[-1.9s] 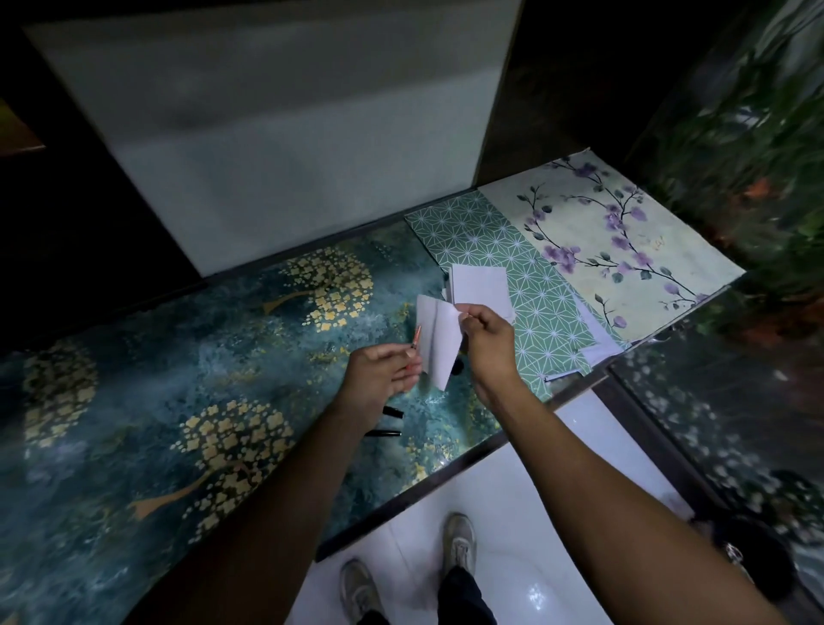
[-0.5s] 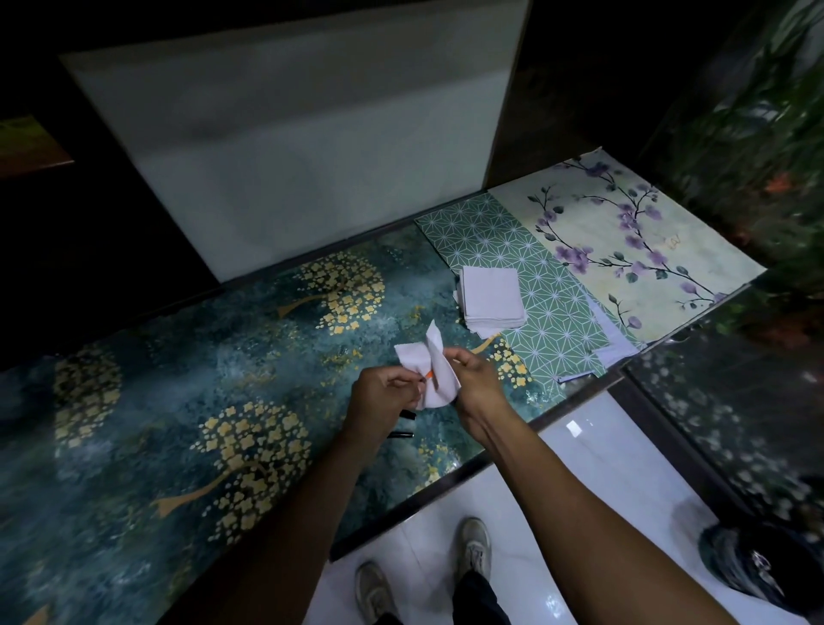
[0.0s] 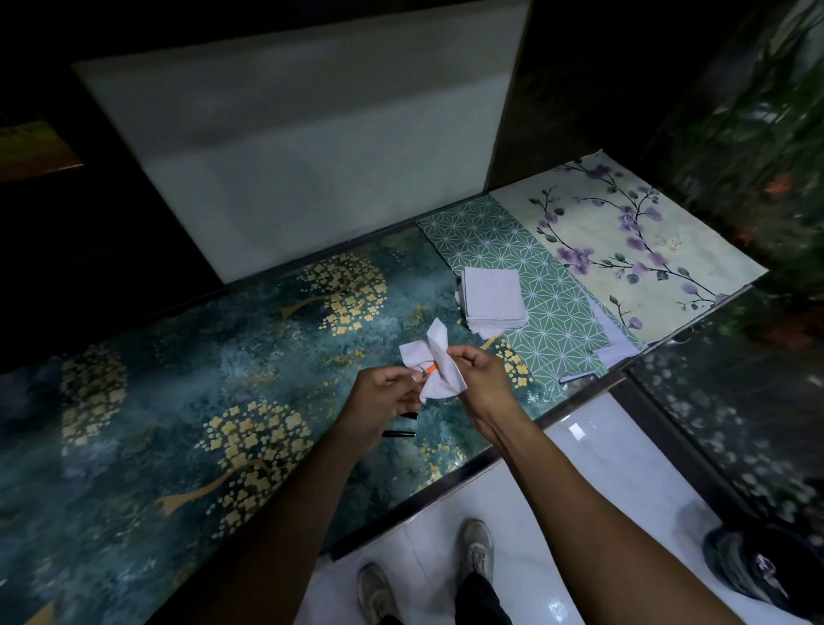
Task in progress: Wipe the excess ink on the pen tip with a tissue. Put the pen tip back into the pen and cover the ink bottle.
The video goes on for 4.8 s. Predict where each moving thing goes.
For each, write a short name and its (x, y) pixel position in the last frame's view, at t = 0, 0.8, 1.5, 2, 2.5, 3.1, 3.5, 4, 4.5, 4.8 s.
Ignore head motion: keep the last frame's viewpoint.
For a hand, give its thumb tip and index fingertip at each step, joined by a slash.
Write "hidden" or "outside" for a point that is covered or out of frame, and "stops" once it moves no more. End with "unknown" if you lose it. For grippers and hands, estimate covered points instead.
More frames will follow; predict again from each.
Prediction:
white tissue: (434, 362) (434, 362) (422, 307) (397, 331) stops
pen tip with orange ink tube: (429, 370) (423, 370) (373, 373) (367, 370) (340, 388) (317, 408) (320, 412) (322, 418) (335, 398) (344, 394)
black pen barrel: (398, 434) (398, 434) (398, 434) (398, 434) (377, 433) (371, 435) (367, 437) (362, 439) (358, 431) (360, 428)
left hand: (419, 378)/(425, 380) (413, 381)/(415, 381) (375, 387)/(374, 384) (372, 382)/(370, 385) (347, 398)/(344, 401) (323, 416)/(324, 417) (324, 418)/(322, 416) (326, 419)/(325, 419) (344, 404)/(340, 405) (355, 407)/(351, 401)
right hand: (440, 361)/(438, 359) (442, 357)/(437, 361) (441, 314)/(438, 313) (448, 348)/(444, 349) (382, 424)/(381, 427) (350, 425)/(369, 413) (352, 434)/(370, 415) (379, 444)/(373, 441) (364, 424)/(359, 419) (364, 414)/(361, 407)

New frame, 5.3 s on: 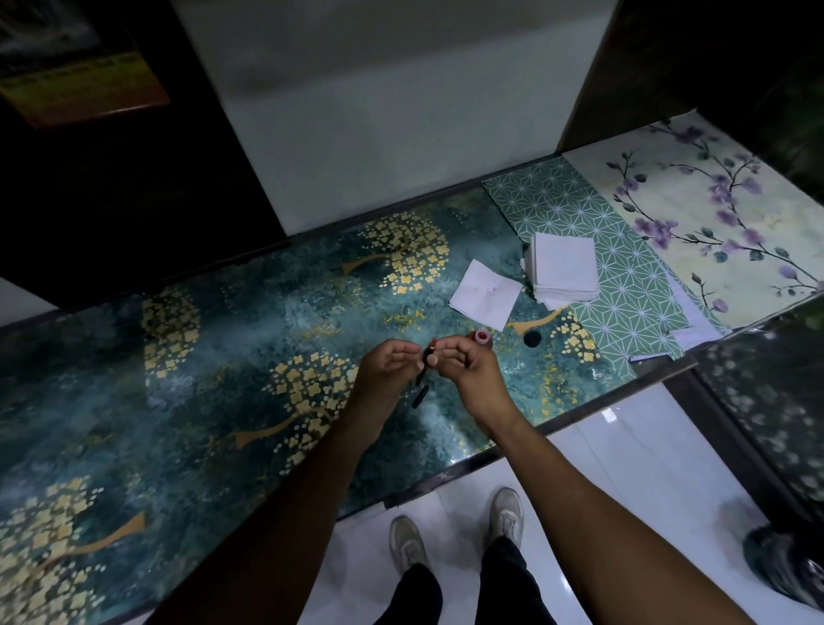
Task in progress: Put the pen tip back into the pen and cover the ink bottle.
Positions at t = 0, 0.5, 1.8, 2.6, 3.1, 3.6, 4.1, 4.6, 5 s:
pen tip with orange ink tube: (429, 350) (413, 342) (443, 314) (445, 324) (444, 328) (448, 322) (450, 321) (442, 320) (401, 333)
black pen barrel: (421, 375) (406, 371) (424, 337) (432, 344) (431, 349) (432, 350) (432, 350) (422, 351) (403, 375)
black pen cap: (462, 376) (462, 376) (462, 376) (462, 376) (462, 376) (462, 376) (462, 376) (462, 376) (457, 349)
left hand: (423, 365)/(421, 352) (411, 364)/(411, 356) (420, 349)/(423, 339) (429, 352)/(432, 343) (433, 354)/(435, 345) (435, 350)/(438, 341) (436, 351)/(438, 342) (422, 356)/(425, 348) (404, 370)/(407, 368)
right hand: (434, 365)/(434, 355) (438, 364)/(437, 358) (452, 301)/(450, 301) (447, 316)/(449, 320) (447, 321)/(441, 318) (452, 323)/(447, 318) (457, 316)/(452, 319) (454, 322)/(444, 331) (456, 375)/(453, 371)

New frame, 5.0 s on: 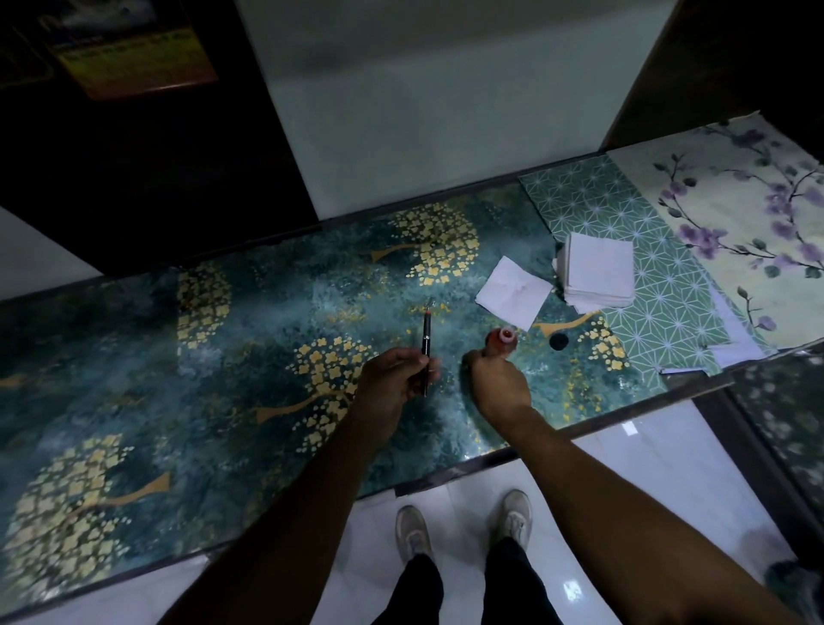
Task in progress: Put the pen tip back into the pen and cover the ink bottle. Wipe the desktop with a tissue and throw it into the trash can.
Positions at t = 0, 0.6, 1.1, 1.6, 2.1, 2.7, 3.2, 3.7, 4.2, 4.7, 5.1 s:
pen tip with orange ink tube: (426, 325) (459, 324) (474, 327) (482, 330) (479, 331) hidden hidden hidden hidden hidden hidden
black pen barrel: (425, 366) (451, 370) (461, 374) (466, 376) (464, 378) (466, 376) (474, 384) (471, 390) (469, 378) stops
black pen cap: (480, 343) (475, 293) (489, 291) (497, 293) (492, 302) (482, 322) (481, 330) (453, 346) (455, 343) stops
left hand: (426, 362)/(429, 360) (455, 365)/(455, 362) (468, 370)/(464, 364) (473, 373)/(468, 366) (473, 374)/(466, 368) (477, 369)/(472, 358) (476, 365)/(480, 363) (470, 374)/(463, 379) (469, 365)/(460, 375) (464, 364)/(454, 368) (463, 360)/(455, 365)
right hand: (477, 371)/(474, 368) (489, 289)/(481, 276) (503, 286)/(493, 272) (512, 290)/(499, 277) (504, 298)/(495, 284) (483, 313)/(482, 303) (484, 323)/(483, 320) (519, 325)/(514, 324) (557, 316)/(553, 323) (522, 312)/(547, 297) (527, 316)/(537, 290)

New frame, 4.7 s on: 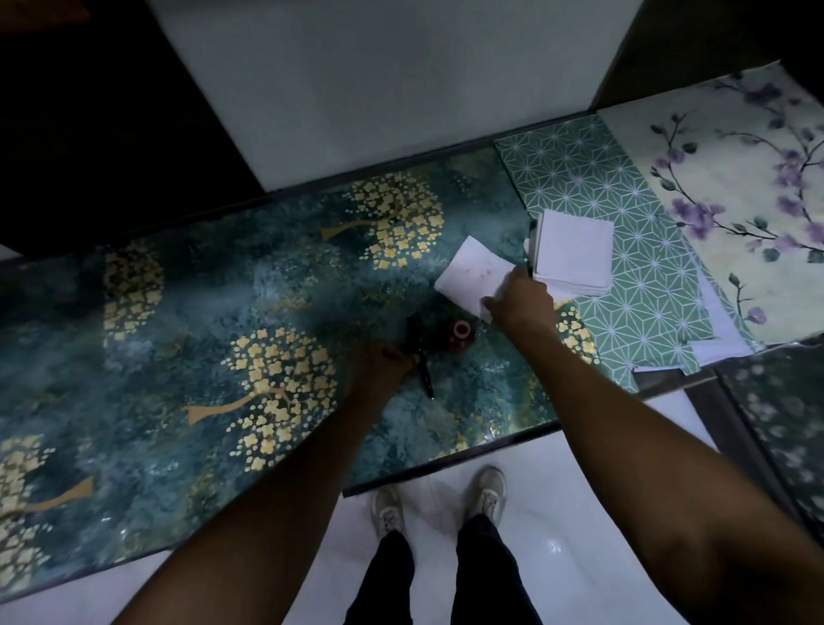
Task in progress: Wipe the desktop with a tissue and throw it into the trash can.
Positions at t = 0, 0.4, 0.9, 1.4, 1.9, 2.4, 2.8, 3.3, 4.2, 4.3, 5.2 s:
white tissue: (472, 276) (466, 275) (461, 257) (436, 321) (419, 503) outside outside outside outside outside outside
left hand: (417, 360)/(403, 365) (415, 355)/(404, 363) (427, 317)/(418, 312) (443, 323)/(436, 293) (421, 432)/(420, 420) (409, 548)/(405, 534) (300, 588)/(276, 616) outside outside outside outside
right hand: (484, 302)/(514, 284) (490, 305)/(503, 276) (509, 269)/(500, 264) (470, 317)/(461, 311) (430, 426)/(419, 408) (431, 543)/(403, 524) outside/(306, 586) outside outside outside outside

